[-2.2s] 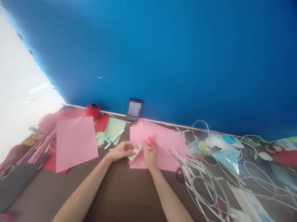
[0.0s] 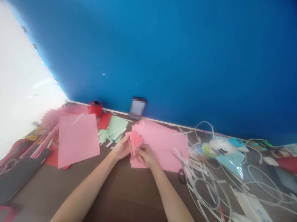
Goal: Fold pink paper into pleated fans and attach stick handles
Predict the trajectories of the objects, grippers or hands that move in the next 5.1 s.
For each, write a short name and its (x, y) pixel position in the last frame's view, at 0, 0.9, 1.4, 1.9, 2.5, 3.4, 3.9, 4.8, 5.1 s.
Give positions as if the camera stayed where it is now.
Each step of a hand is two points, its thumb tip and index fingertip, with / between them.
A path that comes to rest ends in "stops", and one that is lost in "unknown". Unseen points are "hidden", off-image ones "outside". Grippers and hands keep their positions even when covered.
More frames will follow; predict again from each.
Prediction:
pleated pink paper fan: (135, 143) (132, 139) (135, 142) (136, 139) (139, 136) (133, 146) (130, 157) (132, 145) (132, 145)
left hand: (130, 132)/(139, 133) (134, 139)/(133, 131) (134, 146)/(135, 137) (135, 139)/(134, 131) (135, 142)/(134, 131) (129, 133)/(128, 131) (123, 130)/(124, 129) (129, 132)/(135, 136) (133, 137)/(134, 135)
right hand: (135, 147)/(137, 152) (136, 145)/(136, 143) (142, 145)/(139, 142) (142, 145)/(138, 143) (141, 145)/(137, 141) (134, 151)/(138, 138) (131, 164)/(130, 161) (133, 145)/(133, 153) (133, 145)/(133, 150)

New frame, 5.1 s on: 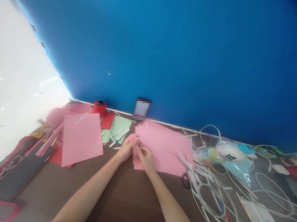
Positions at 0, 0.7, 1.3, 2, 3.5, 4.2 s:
pleated pink paper fan: (135, 147) (139, 140) (137, 141) (137, 142) (138, 145) (141, 142)
right hand: (137, 146)/(137, 152) (145, 146)/(144, 145) (144, 147)/(142, 147) (144, 147)/(141, 145) (143, 150)/(142, 146) (146, 150)/(143, 141)

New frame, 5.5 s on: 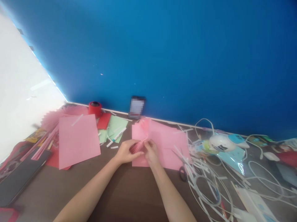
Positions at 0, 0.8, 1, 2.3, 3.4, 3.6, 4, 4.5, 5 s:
pleated pink paper fan: (142, 137) (145, 135) (144, 133) (136, 134) (141, 138) (141, 138) (143, 141) (146, 141) (149, 144)
left hand: (141, 151)/(142, 143) (134, 141)/(134, 141) (136, 140)/(134, 141) (134, 141)/(138, 139) (136, 143)/(139, 140) (137, 144)/(140, 142) (138, 147)/(139, 138) (138, 146)/(138, 139) (138, 148)/(141, 147)
right hand: (145, 141)/(144, 141) (150, 139)/(148, 140) (148, 140)/(146, 140) (137, 143)/(136, 145) (141, 143)/(144, 142) (142, 141)/(145, 142) (150, 138)/(151, 138) (156, 139)/(153, 136) (156, 141)/(154, 138)

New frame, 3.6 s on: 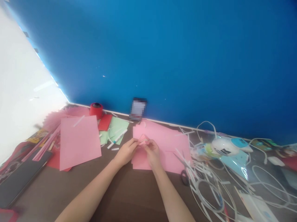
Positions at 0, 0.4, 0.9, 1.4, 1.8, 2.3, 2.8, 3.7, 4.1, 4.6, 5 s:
pleated pink paper fan: (142, 141) (144, 144) (147, 143) (150, 146) (146, 145) (146, 142) (145, 142) (139, 141) stops
left hand: (138, 146)/(142, 145) (139, 149)/(140, 140) (139, 149)/(139, 141) (139, 150)/(142, 149) (142, 150)/(144, 144) (139, 146)/(142, 145) (138, 145)/(140, 141) (134, 139)/(133, 134) (135, 139)/(133, 135) (135, 138)/(132, 135) (131, 136)/(133, 133)
right hand: (143, 144)/(146, 144) (152, 141)/(152, 141) (157, 141)/(154, 139) (158, 144)/(155, 140) (156, 144)/(153, 140) (153, 145)/(154, 141) (151, 142)/(154, 135) (146, 146)/(142, 141) (143, 147)/(140, 142) (141, 149)/(137, 142) (143, 148)/(140, 143)

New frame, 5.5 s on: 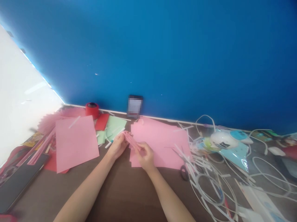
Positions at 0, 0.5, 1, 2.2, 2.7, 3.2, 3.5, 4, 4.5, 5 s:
pleated pink paper fan: (132, 142) (129, 144) (131, 142) (139, 141) (140, 143) (140, 143) (140, 141) (127, 148) (130, 152) (130, 152)
left hand: (123, 133)/(127, 132) (122, 132)/(125, 134) (127, 136)/(130, 133) (134, 143)/(136, 143) (135, 144)/(137, 144) (136, 146)/(137, 142) (135, 143)/(136, 140) (132, 137)/(134, 135) (137, 141)/(136, 148) (136, 140)/(136, 146)
right hand: (136, 148)/(136, 145) (132, 152)/(129, 147) (137, 149)/(135, 148) (143, 142)/(145, 138) (145, 141)/(143, 140) (150, 140)/(148, 139) (150, 141)/(148, 140) (140, 144)/(137, 140) (140, 145)/(137, 145) (137, 146)/(136, 144)

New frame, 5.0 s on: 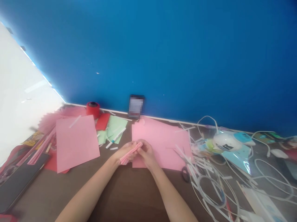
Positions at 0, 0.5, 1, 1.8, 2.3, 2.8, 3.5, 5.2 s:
pleated pink paper fan: (131, 152) (131, 150) (137, 141) (133, 140) (131, 142) (130, 138) (139, 139) (140, 146)
left hand: (138, 141)/(137, 146) (132, 136)/(137, 148) (136, 143)/(135, 139) (131, 139)/(132, 135) (127, 134)/(130, 136) (132, 139)/(133, 134) (132, 145)/(129, 137) (111, 150)/(115, 151)
right hand: (138, 146)/(137, 145) (138, 144)/(138, 146) (144, 141)/(144, 141) (138, 146)/(139, 145) (136, 146)/(132, 146) (137, 147)/(135, 142) (144, 141)/(146, 137) unknown

